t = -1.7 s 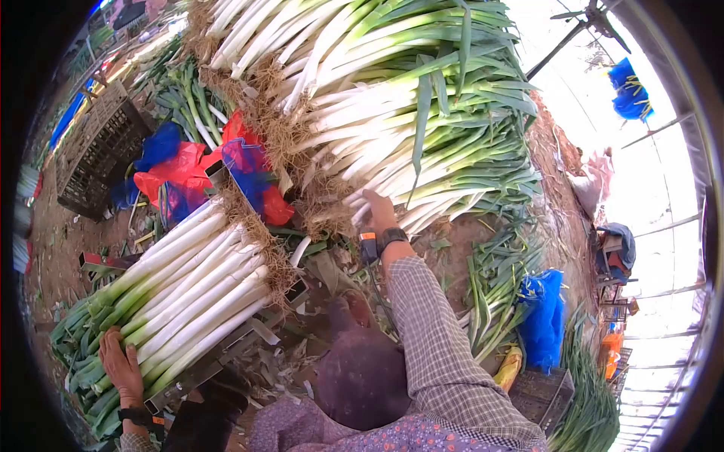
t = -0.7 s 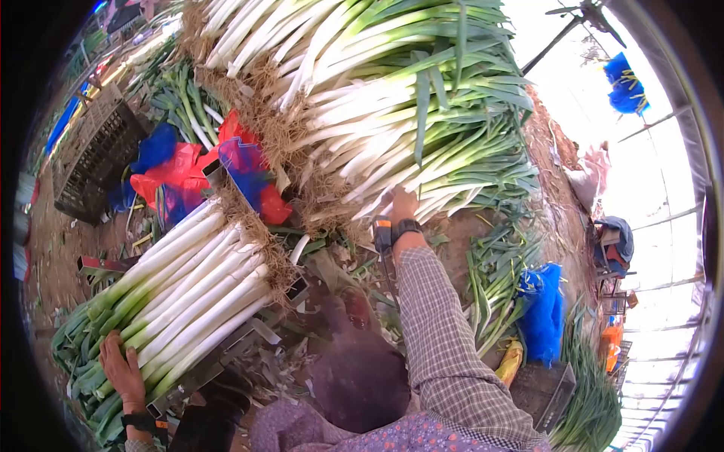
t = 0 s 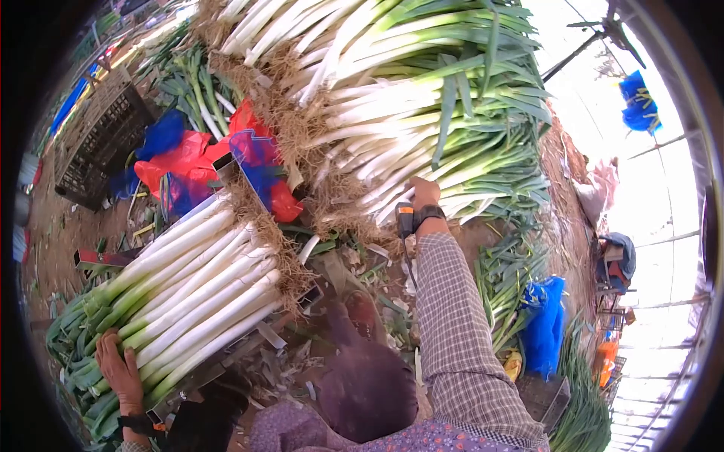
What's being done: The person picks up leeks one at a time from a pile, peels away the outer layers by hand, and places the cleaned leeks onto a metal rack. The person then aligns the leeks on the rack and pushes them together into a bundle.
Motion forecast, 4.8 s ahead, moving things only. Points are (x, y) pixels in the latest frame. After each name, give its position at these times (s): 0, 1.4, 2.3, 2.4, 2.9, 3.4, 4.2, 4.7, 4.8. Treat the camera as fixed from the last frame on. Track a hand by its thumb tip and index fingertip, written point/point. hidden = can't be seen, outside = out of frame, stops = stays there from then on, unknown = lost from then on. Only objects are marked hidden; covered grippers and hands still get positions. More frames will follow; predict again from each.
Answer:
pair of thin leeks: (439, 176) outside hidden hidden outside outside (107, 329) (129, 333) (129, 329)
left hand: (127, 346)/(115, 337) (101, 357)/(102, 344) unknown
right hand: (407, 181)/(407, 183) outside unknown

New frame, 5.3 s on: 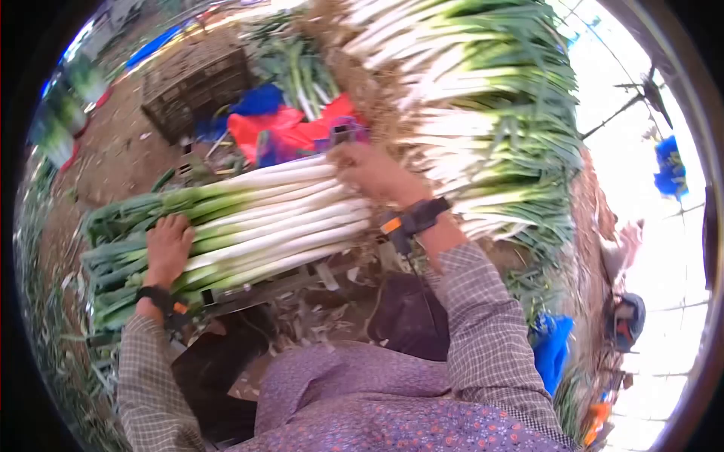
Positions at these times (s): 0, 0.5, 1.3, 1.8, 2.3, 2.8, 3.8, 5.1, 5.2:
leek with bushy roots: hidden hidden (514, 214) (537, 179) (162, 180) (203, 266) (202, 272) (220, 269) (220, 269)
left hand: (194, 233)/(187, 227) (191, 237)/(182, 230) (196, 231)/(184, 222) (182, 236)/(176, 221) (144, 326)/(139, 316) (169, 300)/(162, 276) (168, 292)/(161, 285) (190, 296)/(184, 287) (190, 297)/(182, 284)
right hand: (343, 177)/(336, 159) (497, 257)/(495, 254) (478, 236)/(483, 237) (534, 192)/(519, 183) (263, 252)/(241, 222) (304, 260)/(282, 254) (346, 251)/(343, 240) (427, 206)/(417, 192) (499, 181)/(494, 172)

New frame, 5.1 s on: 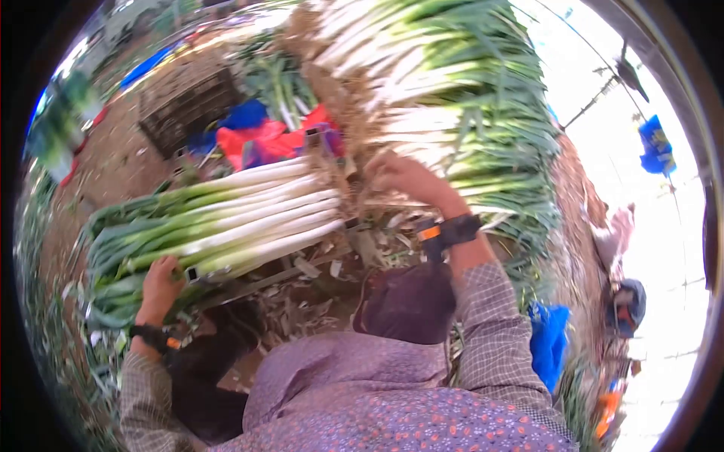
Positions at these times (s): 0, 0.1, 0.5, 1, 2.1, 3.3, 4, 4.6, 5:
thick long leek: hidden hidden (460, 191) (451, 193) (464, 168) (165, 271) (84, 313) (62, 304) (101, 268)
left hand: (179, 282)/(174, 272) (179, 283)/(173, 271) (173, 287)/(167, 272) (167, 285)/(165, 271) (172, 274)/(175, 270) (169, 273)/(170, 264) (64, 286)/(75, 253) (78, 279)/(75, 273) (74, 250)/(86, 232)
right hand: (379, 184)/(371, 174) (454, 161)/(451, 154) (419, 204)/(418, 203) (434, 197)/(423, 199) (471, 162)/(462, 158) (274, 227)/(269, 211) (268, 272)/(266, 249) (287, 256)/(273, 233) (269, 258)/(258, 229)

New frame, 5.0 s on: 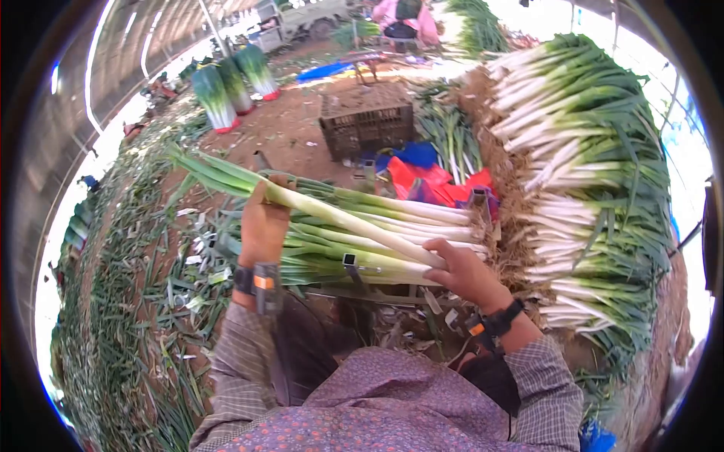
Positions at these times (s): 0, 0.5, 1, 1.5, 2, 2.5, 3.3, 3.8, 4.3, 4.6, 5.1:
thick long leek: (311, 207) (349, 166) (338, 172) (358, 189) (365, 203) (344, 197) hidden hidden hidden hidden hidden
left hand: (254, 183)/(271, 177) (356, 193)/(350, 187) (358, 207)/(356, 192) (372, 212)/(370, 199) (369, 211)/(369, 200) (335, 194)/(327, 187) (323, 195)/(329, 193) (432, 182)/(444, 167) (437, 359)/(449, 355) (389, 391)/(394, 388) (384, 411)/(394, 416)
right hand: (430, 272)/(430, 247) (424, 189)/(423, 177) (406, 183)/(404, 174) (413, 195)/(406, 186) (447, 207)/(441, 204) (445, 210)/(440, 205) (565, 283)/(565, 277) outside outside outside (504, 399)/(502, 398)

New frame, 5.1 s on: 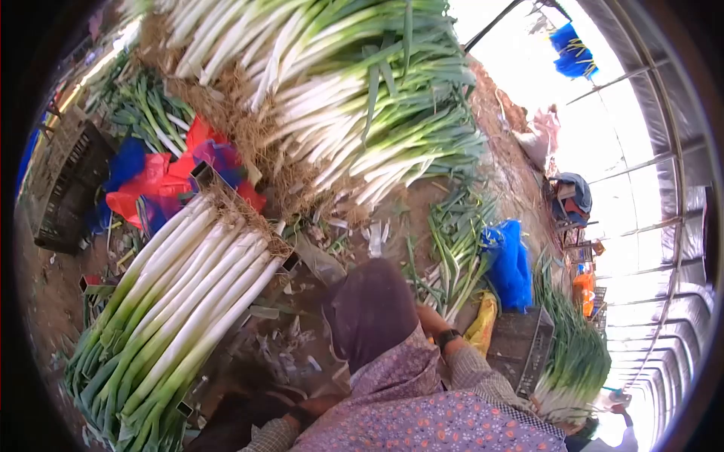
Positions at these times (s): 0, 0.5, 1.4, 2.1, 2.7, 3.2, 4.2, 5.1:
leek with loose outer skin: hidden hidden hidden (414, 166) (470, 229) (508, 196) (232, 245) (156, 399)
left hand: (343, 405)/(351, 396) (329, 399)/(329, 388) (311, 398)/(309, 398) (274, 381)/(274, 380) (280, 379)/(279, 369) (374, 354)/(363, 333) outside (168, 441)/(147, 432)
right hand: (407, 309)/(403, 307) (398, 310)/(395, 309) (392, 293)/(386, 287) (385, 169)/(390, 171) (453, 254)/(447, 251) (480, 196)/(480, 186) (255, 339)/(225, 300) (229, 321)/(206, 315)

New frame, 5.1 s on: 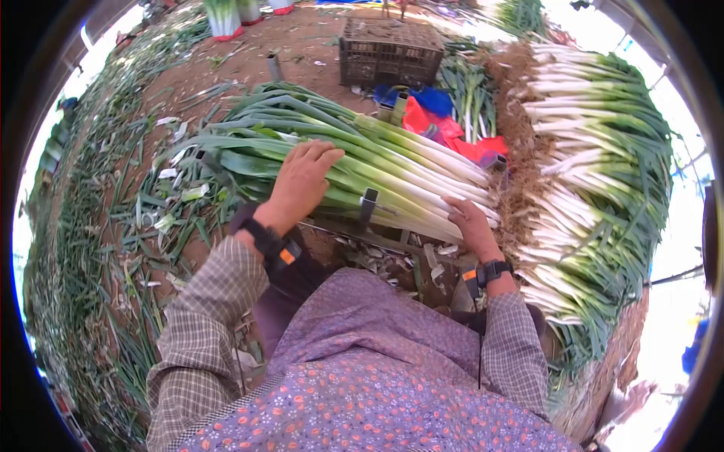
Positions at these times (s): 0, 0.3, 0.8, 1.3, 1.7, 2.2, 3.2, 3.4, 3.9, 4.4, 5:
leek with loose outer skin: (351, 172) (366, 179) (363, 191) (360, 194) (358, 195) (348, 189) (359, 193) (368, 194) hidden hidden hidden
slender leek: hidden hidden hidden hidden hidden hidden hidden hidden (562, 315) (564, 315) (584, 316)
left hand: (324, 181)/(339, 157) (344, 186)/(359, 169) (348, 193)/(350, 178) (353, 188)/(352, 181) (352, 191)/(352, 188) (299, 168)/(302, 149) (351, 188)/(352, 177) (346, 188)/(351, 175) (332, 201)/(351, 183) (362, 204)/(360, 182) (349, 201)/(362, 185)
right hand: (449, 220)/(445, 202) (455, 236)/(455, 217) (464, 228)/(459, 220) (462, 230)/(465, 222) (462, 230)/(466, 227) (464, 231)/(468, 227) (463, 234)/(465, 228) (513, 238)/(516, 221) (537, 304)/(537, 303) (539, 309)/(538, 310) (583, 326)/(582, 320)

